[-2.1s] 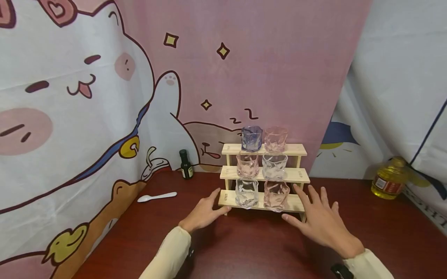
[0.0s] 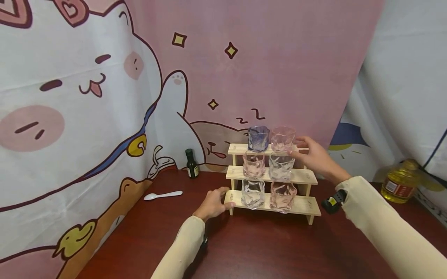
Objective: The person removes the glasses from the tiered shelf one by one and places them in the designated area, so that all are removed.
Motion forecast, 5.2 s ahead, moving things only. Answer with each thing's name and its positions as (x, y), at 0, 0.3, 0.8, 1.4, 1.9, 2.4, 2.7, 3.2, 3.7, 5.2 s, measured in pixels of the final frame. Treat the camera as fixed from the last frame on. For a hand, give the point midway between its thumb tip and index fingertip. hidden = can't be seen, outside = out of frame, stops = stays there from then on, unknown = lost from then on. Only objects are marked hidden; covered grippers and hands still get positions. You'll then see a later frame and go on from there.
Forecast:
pink faceted glass: (282, 139) (282, 139) (282, 139) (283, 139) (284, 140) (301, 136) (311, 143) (327, 156) (338, 165) (329, 189)
right hand: (296, 143) (296, 138) (290, 133) (289, 133) (291, 134) (309, 129) (319, 134) (335, 148) (347, 159) (337, 184)

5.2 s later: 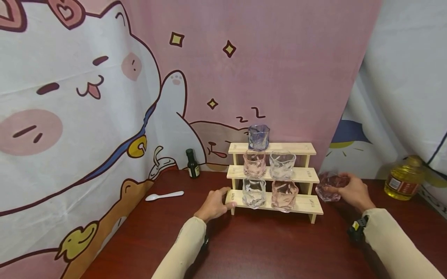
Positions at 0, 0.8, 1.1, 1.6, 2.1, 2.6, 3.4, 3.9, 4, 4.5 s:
right hand: (339, 182) (336, 185) (335, 186) (338, 188) (339, 189) (340, 178) (318, 150) (300, 141) (297, 140) (284, 135)

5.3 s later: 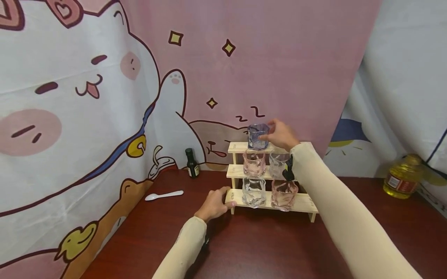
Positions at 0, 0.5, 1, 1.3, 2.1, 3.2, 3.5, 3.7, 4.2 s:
blue-purple faceted glass: (258, 136) (258, 136) (258, 136) (258, 136) (263, 137) (283, 128) (294, 130) (304, 132) (324, 143)
right hand: (268, 131) (265, 132) (263, 130) (263, 131) (268, 132) (288, 119) (299, 121) (310, 123) (328, 134)

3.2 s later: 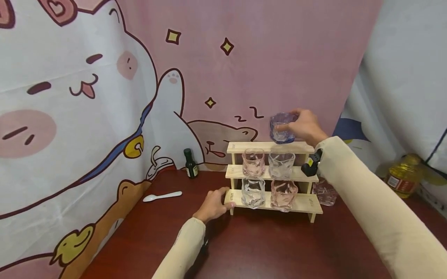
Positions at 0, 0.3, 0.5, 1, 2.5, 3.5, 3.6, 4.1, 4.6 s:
blue-purple faceted glass: (283, 128) (294, 130) (305, 132) (325, 143) (356, 165) (359, 185) (359, 187) (355, 191) (355, 191)
right hand: (288, 119) (299, 121) (310, 123) (329, 134) (362, 160) (368, 178) (367, 180) (363, 184) (363, 185)

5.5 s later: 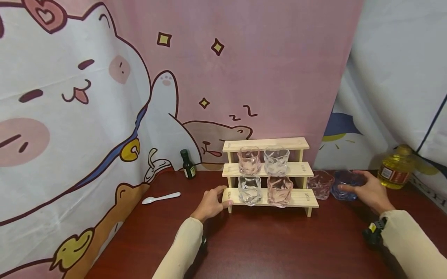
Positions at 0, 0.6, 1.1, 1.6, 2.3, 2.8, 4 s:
right hand: (355, 178) (358, 180) (357, 169) (330, 159) (293, 157) (284, 153) (279, 151)

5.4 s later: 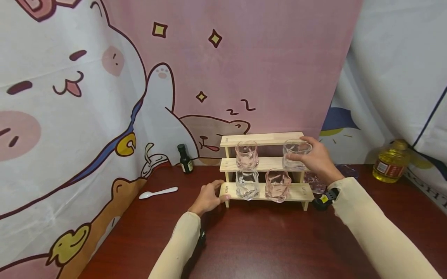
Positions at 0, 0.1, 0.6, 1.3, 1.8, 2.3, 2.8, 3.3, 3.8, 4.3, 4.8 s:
clear faceted glass: (296, 156) (298, 156) (316, 159) (338, 164) (359, 165) (382, 170) (379, 179) (373, 181) stops
right hand: (299, 145) (301, 145) (318, 148) (343, 152) (368, 153) (395, 159) (392, 170) (384, 171) (382, 173) (378, 171) (377, 171)

